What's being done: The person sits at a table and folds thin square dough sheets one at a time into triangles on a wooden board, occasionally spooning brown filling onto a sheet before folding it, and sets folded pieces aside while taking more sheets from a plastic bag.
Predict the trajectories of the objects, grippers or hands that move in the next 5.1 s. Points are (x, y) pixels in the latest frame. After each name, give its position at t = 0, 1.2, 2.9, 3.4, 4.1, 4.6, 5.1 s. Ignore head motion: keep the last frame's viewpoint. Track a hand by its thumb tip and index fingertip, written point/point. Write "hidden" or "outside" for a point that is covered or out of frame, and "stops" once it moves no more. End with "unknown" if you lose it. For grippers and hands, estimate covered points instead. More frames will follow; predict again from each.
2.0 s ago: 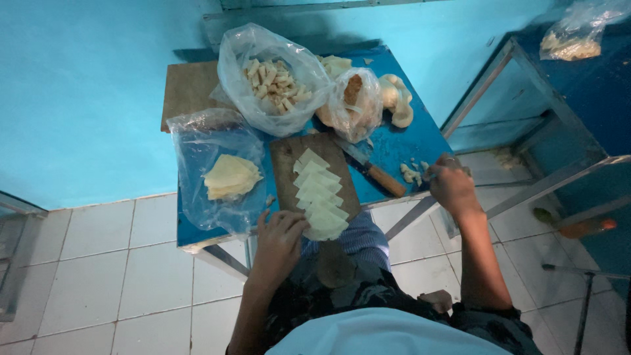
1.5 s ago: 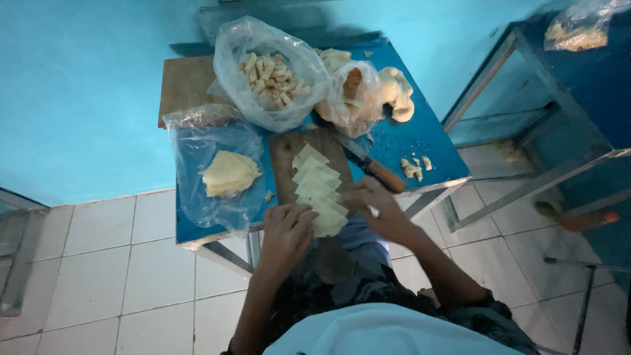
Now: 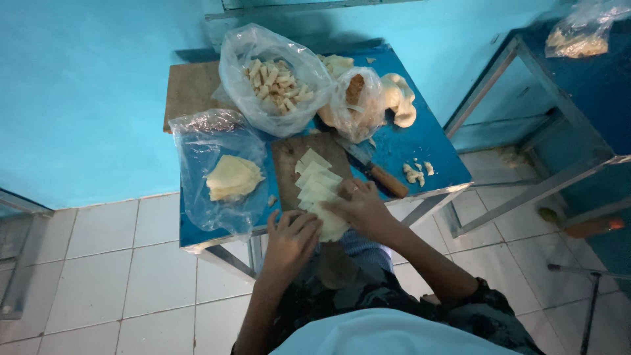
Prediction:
right hand: (335, 216)/(325, 203) (343, 207)/(327, 197) (439, 175)/(423, 160) (435, 175)/(427, 162) (434, 167)/(422, 158) (336, 185)/(317, 172) (342, 188)/(331, 166)

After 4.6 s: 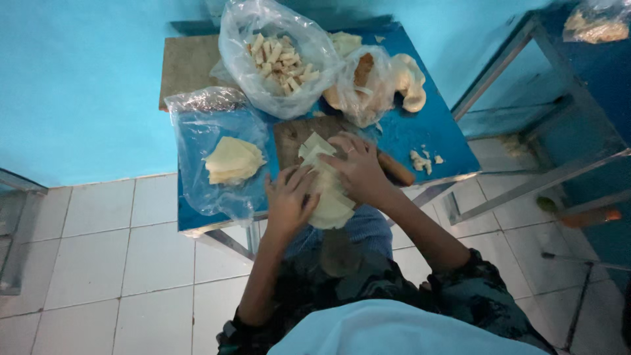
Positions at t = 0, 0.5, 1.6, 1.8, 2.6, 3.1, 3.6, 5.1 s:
white plastic spoon: (362, 91) (362, 91) (362, 91) (362, 91) (362, 91) (362, 91) (362, 91) (373, 79)
left hand: (318, 191)/(315, 171) (319, 190)/(316, 174) (314, 175)/(313, 163) (314, 174)/(313, 163) (313, 177)/(311, 160) (313, 176)/(310, 163) (312, 177)/(309, 164) (320, 221)/(307, 203)
right hand: (338, 170)/(319, 157) (344, 173)/(333, 151) (333, 155)/(317, 143) (347, 141)/(326, 140) (336, 153)/(325, 137) (337, 165)/(319, 145) (343, 189)/(319, 170) (398, 75)/(420, 60)

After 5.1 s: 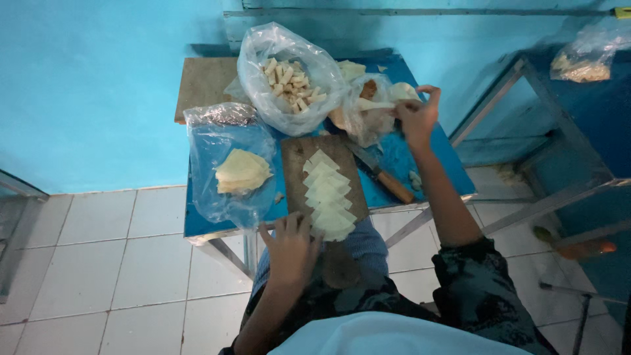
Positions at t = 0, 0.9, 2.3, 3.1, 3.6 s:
white plastic spoon: (375, 105) (373, 103) (354, 216) (364, 147) (364, 147)
left hand: (319, 237)/(307, 219) (315, 237)/(319, 222) (314, 236)/(310, 224) (318, 232)/(315, 224) (322, 233)/(322, 225)
right hand: (399, 103)/(419, 89) (395, 99)/(412, 85) (383, 224)/(390, 215) (364, 197)/(375, 166) (342, 241)/(356, 199)

